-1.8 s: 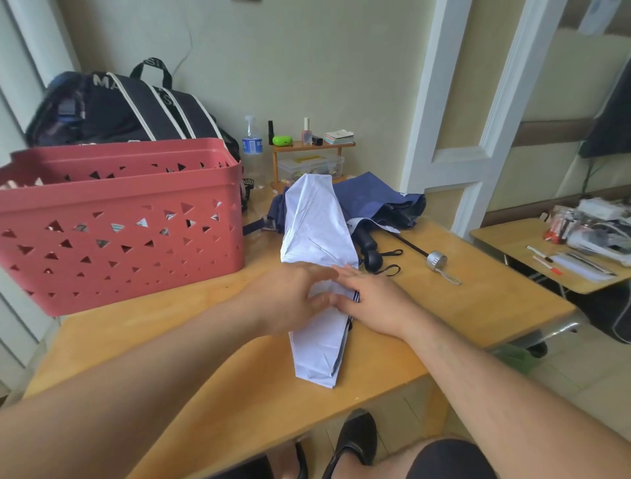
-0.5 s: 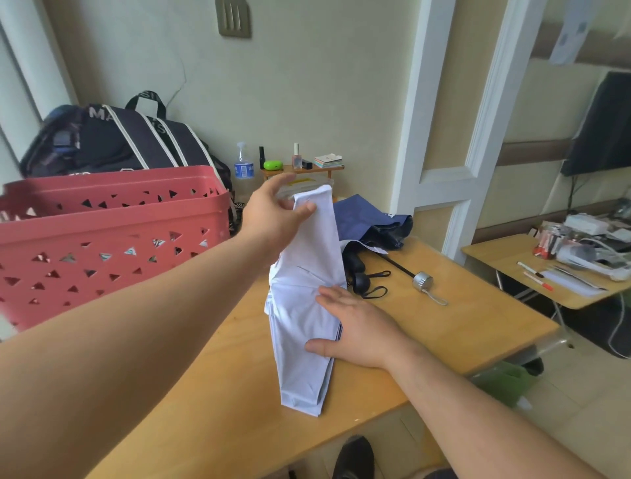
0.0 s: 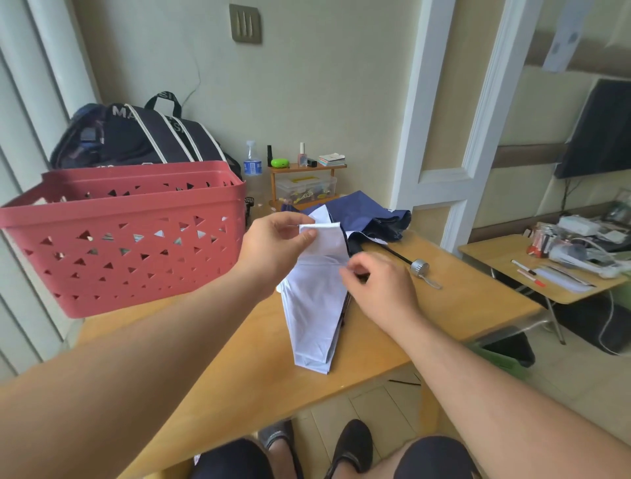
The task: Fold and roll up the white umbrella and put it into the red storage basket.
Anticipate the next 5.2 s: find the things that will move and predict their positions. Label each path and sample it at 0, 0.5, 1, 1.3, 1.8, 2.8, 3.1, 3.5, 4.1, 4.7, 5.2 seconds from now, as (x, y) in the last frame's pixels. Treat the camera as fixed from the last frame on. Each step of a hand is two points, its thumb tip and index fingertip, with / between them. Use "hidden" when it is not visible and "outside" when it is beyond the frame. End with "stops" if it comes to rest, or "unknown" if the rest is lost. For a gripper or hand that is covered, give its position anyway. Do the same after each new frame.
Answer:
white folding umbrella: (314, 285) (315, 272) (313, 282) (315, 277) (317, 277) (315, 278) (316, 278) (315, 267) stops
left hand: (313, 230)/(313, 225) (307, 293)/(306, 272) (299, 308)/(310, 288) (313, 311)/(309, 298) (317, 328)/(319, 312) (305, 346)/(310, 330) (297, 344)/(314, 340) (344, 302)/(336, 274) (346, 309)/(341, 283) (347, 310)/(343, 283) (348, 311)/(350, 288)
right hand: (345, 270)/(349, 271) (323, 300)/(328, 279) (323, 323)/(328, 308) (317, 330)/(320, 316) (329, 325)/(328, 314) (334, 332)/(331, 339) (330, 357)/(324, 363) (335, 362)/(319, 366) (351, 279)/(346, 262) (352, 282)/(346, 267) (361, 269)/(348, 264)

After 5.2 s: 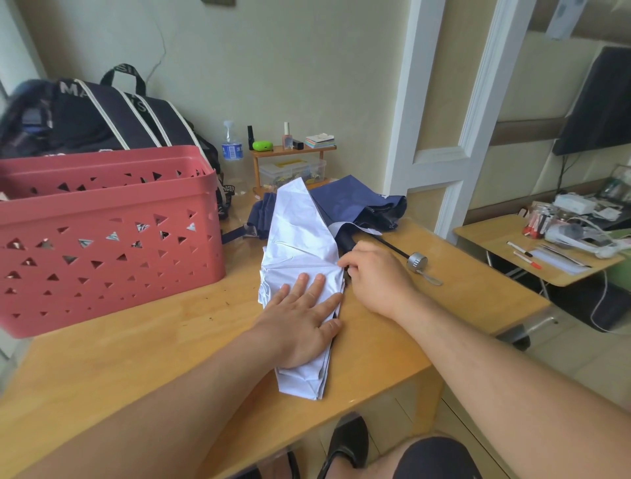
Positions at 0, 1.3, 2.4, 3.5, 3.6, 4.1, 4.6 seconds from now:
white folding umbrella: (302, 271) (299, 272) (299, 275) (301, 295) (301, 298) (305, 307) (300, 302)
left hand: (338, 317)/(340, 289) (307, 323)/(304, 345) (294, 171)/(289, 181) (292, 299)/(281, 301) (299, 309)/(277, 297) (296, 317)/(290, 293) (289, 303)/(284, 282)
right hand: (352, 267)/(338, 262) (291, 327)/(282, 290) (289, 320)/(288, 289) (304, 297)/(307, 278) (303, 310)/(306, 294) (306, 319)/(305, 293) (297, 321)/(296, 305)

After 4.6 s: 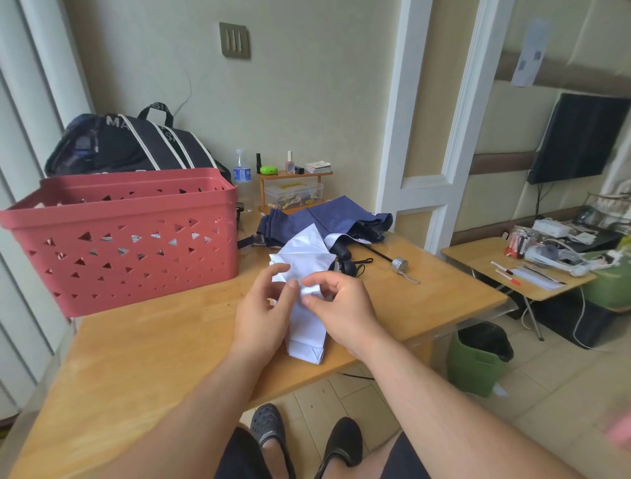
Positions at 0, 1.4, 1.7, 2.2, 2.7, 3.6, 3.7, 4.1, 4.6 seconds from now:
left hand: (296, 283)/(293, 266) (302, 330)/(300, 329) (298, 319)/(313, 314) (331, 303)/(328, 276) (331, 307)/(329, 277) (321, 351)/(330, 317) (312, 325)/(315, 323) (318, 238)/(308, 252) (308, 238)/(311, 247)
right hand: (302, 298)/(301, 284) (327, 326)/(321, 327) (325, 341)/(312, 346) (347, 307)/(332, 305) (330, 278)/(323, 261) (317, 300)/(309, 277) (316, 311)/(310, 282) stops

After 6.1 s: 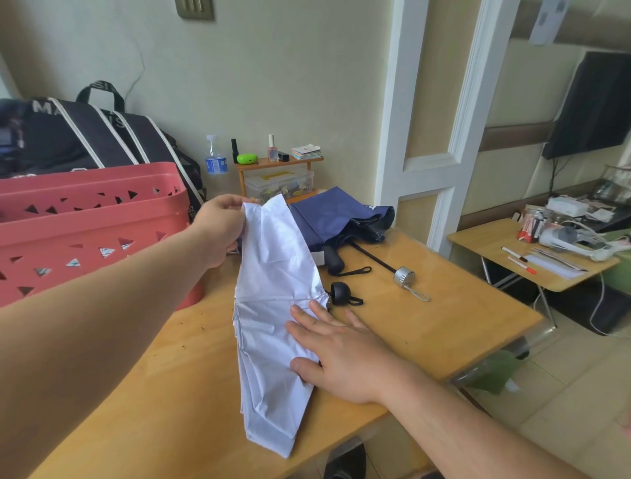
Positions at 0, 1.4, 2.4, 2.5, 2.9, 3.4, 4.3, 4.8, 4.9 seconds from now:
white folding umbrella: (276, 314) (279, 331) stops
left hand: (244, 222)/(258, 212) (244, 267)/(240, 251) (266, 258)/(249, 229) (268, 257)/(252, 227) (264, 257)/(238, 203) (254, 245)/(228, 211) (258, 256)/(222, 199) (252, 245)/(217, 189) (256, 245)/(229, 196)
right hand: (292, 357)/(287, 318) (270, 254)/(280, 230) (279, 259)/(266, 216) (281, 254)/(273, 219) (289, 247)/(281, 214) (259, 250)/(267, 221) (269, 251)/(261, 201) (271, 242)/(270, 199) (273, 241)/(269, 202)

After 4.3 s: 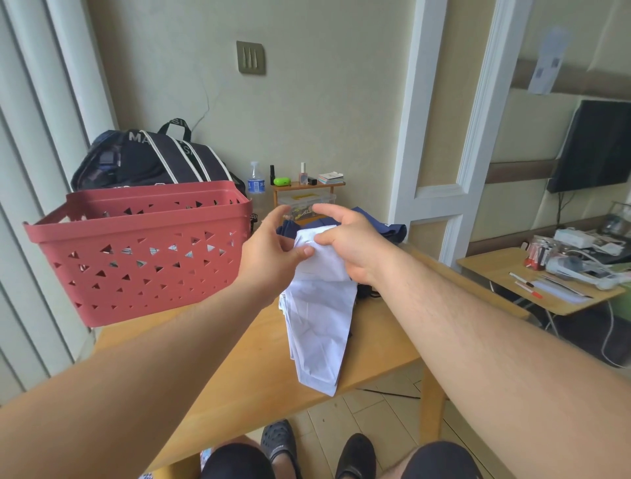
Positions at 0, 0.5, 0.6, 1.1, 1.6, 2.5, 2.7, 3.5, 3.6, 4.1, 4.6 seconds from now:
white folding umbrella: (319, 298) (319, 298) (319, 297) (320, 297) (318, 320) (310, 322) (320, 322) (316, 321) (315, 325) (319, 332) (319, 329)
left hand: (310, 244)/(287, 204) (308, 235)/(286, 197) (311, 235)/(293, 202) (304, 234)/(302, 229) (303, 310)/(309, 284) (295, 351)/(300, 349) (301, 331)/(311, 314) (319, 406)/(317, 367) (319, 402)/(318, 375) (317, 306)/(314, 288) (316, 309)/(317, 297)
right hand: (318, 241)/(312, 207) (319, 235)/(319, 206) (321, 234)/(318, 208) (323, 235)/(322, 224) (326, 288)/(324, 290) (322, 322)/(323, 297) (323, 425)/(316, 418) (317, 281)/(316, 273) (316, 288)/(316, 278) (313, 300)/(319, 280) (351, 310)/(342, 273)

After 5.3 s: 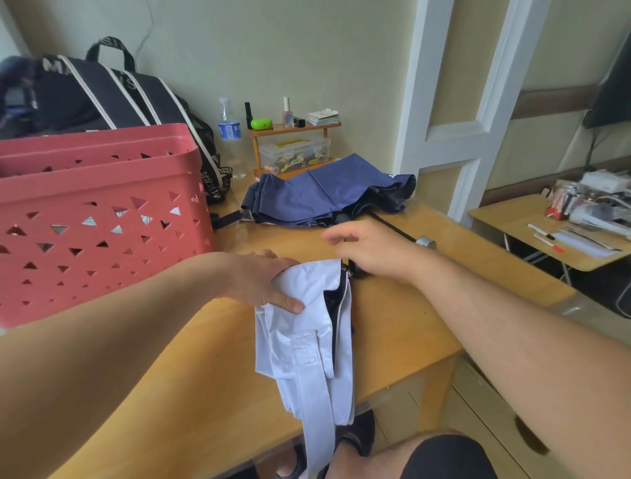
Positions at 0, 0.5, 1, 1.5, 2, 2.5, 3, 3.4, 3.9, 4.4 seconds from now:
white folding umbrella: (309, 318) (302, 319) (301, 319) (300, 313) (300, 286) (229, 246) (222, 253) (249, 268) (273, 254) (287, 291)
left hand: (303, 309)/(302, 266) (274, 339)/(290, 264) (304, 295)/(285, 274) (298, 302)/(281, 279) (284, 290)/(255, 237) (219, 239)/(152, 147) (180, 269)/(147, 181) (231, 232)/(194, 155) (208, 254)/(194, 168) (280, 227)/(284, 161)
right hand: (338, 248)/(319, 238) (313, 290)/(315, 265) (327, 282)/(325, 279) (310, 282)/(318, 263) (309, 232)/(309, 202) (209, 193)/(274, 99) (295, 236)/(307, 113) (208, 260)/(288, 125) (342, 190)/(375, 121) (399, 257)/(406, 242)

